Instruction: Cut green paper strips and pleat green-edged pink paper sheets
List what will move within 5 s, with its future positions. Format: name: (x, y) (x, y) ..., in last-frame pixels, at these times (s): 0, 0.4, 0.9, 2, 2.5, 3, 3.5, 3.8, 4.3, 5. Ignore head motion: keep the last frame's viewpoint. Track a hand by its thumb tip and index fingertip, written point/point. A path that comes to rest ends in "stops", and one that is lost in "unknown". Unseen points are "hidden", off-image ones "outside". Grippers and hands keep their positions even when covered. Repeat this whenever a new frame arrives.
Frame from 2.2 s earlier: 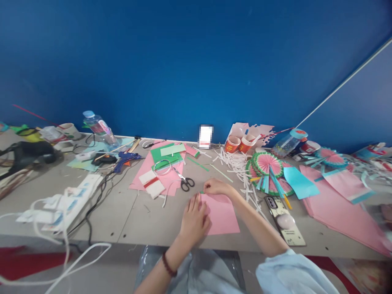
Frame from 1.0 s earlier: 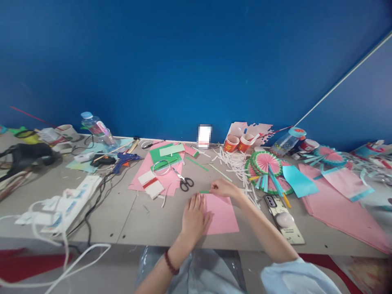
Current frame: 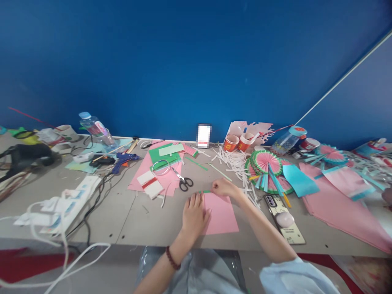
right hand: (212, 191)/(215, 194) (212, 191)/(215, 194) (213, 191)/(218, 194) (221, 190)/(224, 194) (222, 190)/(225, 194) (222, 190)/(225, 194) (221, 190)/(228, 194) (221, 189)/(228, 194) (225, 188)/(231, 194) (215, 204)/(208, 192)

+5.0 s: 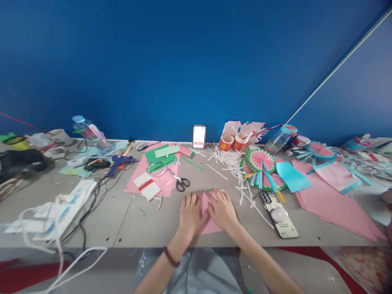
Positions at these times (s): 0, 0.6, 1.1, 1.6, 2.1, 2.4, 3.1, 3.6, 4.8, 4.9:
pale green paper strip: (216, 171) (216, 171) (216, 171) (218, 173) (217, 176) (224, 187) (234, 225) (242, 227) (216, 206) (220, 206)
left hand: (205, 208)/(202, 192) (204, 208)/(199, 194) (197, 207)/(195, 196) (197, 206)/(193, 188) (196, 219)/(201, 209) (193, 224)/(199, 214) (194, 224)/(200, 213) (195, 224)/(200, 214) (210, 218)/(211, 214) (205, 222)/(207, 214)
right hand: (212, 203)/(205, 192) (221, 199)/(215, 190) (230, 184)/(224, 178) (230, 180)/(227, 182) (232, 187)/(225, 182) (241, 212)/(231, 202) (249, 254)/(239, 244) (263, 246)/(257, 240) (219, 204)/(218, 207) (225, 203)/(223, 205)

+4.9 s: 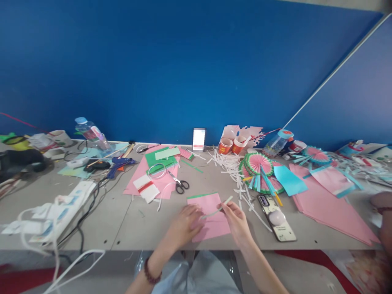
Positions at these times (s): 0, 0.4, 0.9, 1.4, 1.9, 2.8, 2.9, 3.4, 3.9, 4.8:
square pink paper sheet: (208, 216) (208, 210) (207, 202) (209, 198) stops
dark green paper strip: (202, 195) (192, 203) (194, 211) (205, 216) (206, 212) stops
pale green paper strip: (219, 209) (225, 214) (226, 217) (211, 207) (205, 208) (206, 208) (206, 208) (205, 208) (203, 208) (197, 204)
left hand: (204, 225)/(206, 217) (208, 233)/(210, 218) (200, 223)/(206, 216) (196, 220)/(198, 211) (196, 220)/(200, 207) stops
right hand: (224, 205)/(222, 207) (227, 208)/(225, 207) (221, 207)/(221, 206) (200, 203)/(202, 203) (196, 201)/(197, 203) (196, 202)/(196, 202) (196, 202)/(196, 202) (195, 201)/(194, 203) stops

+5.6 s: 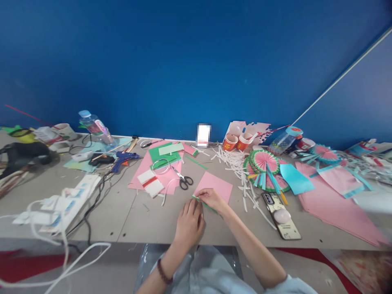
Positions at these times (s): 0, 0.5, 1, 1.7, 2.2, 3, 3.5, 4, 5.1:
right hand: (200, 198)/(194, 197) (201, 198)/(194, 198) (201, 198)/(195, 198) (202, 198)/(195, 198) (203, 198)/(199, 198) (204, 199)/(201, 200) (204, 200)/(202, 201) (206, 201)/(206, 201) (211, 203)/(209, 205)

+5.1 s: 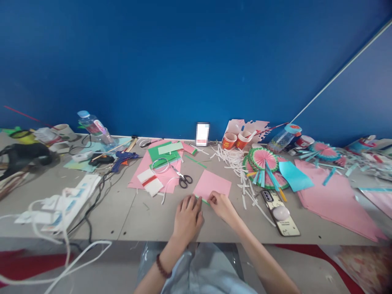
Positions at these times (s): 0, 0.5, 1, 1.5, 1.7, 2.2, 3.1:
right hand: (211, 201)/(209, 203) (212, 203)/(211, 201) (218, 205)/(216, 205) (218, 205)/(218, 205) (219, 206)/(219, 207) (223, 208)/(223, 208) (221, 227)/(212, 207)

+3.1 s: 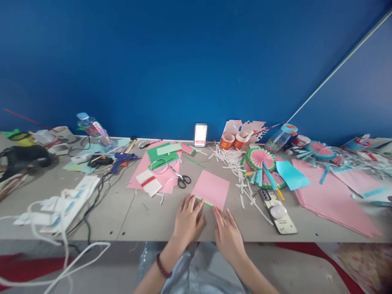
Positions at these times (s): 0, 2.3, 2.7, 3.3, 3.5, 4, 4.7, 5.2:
dark green paper strip: (206, 204) (209, 204) (209, 204) (206, 202) (197, 202) (189, 193) (190, 189) (190, 189)
pale green paper strip: (207, 203) (209, 202) (209, 202) (208, 201) (199, 201) (191, 193) (191, 189) (191, 189)
white tape roll: (159, 166) (159, 166) (159, 166) (159, 166) (159, 166) (160, 165) (205, 202) (203, 209)
left hand: (200, 214)/(205, 200) (203, 220)/(207, 205) (202, 220)/(208, 205) (199, 214)/(200, 200) (190, 204)/(193, 194) (165, 171)/(165, 172) (196, 198)/(201, 198) (195, 206)/(200, 202)

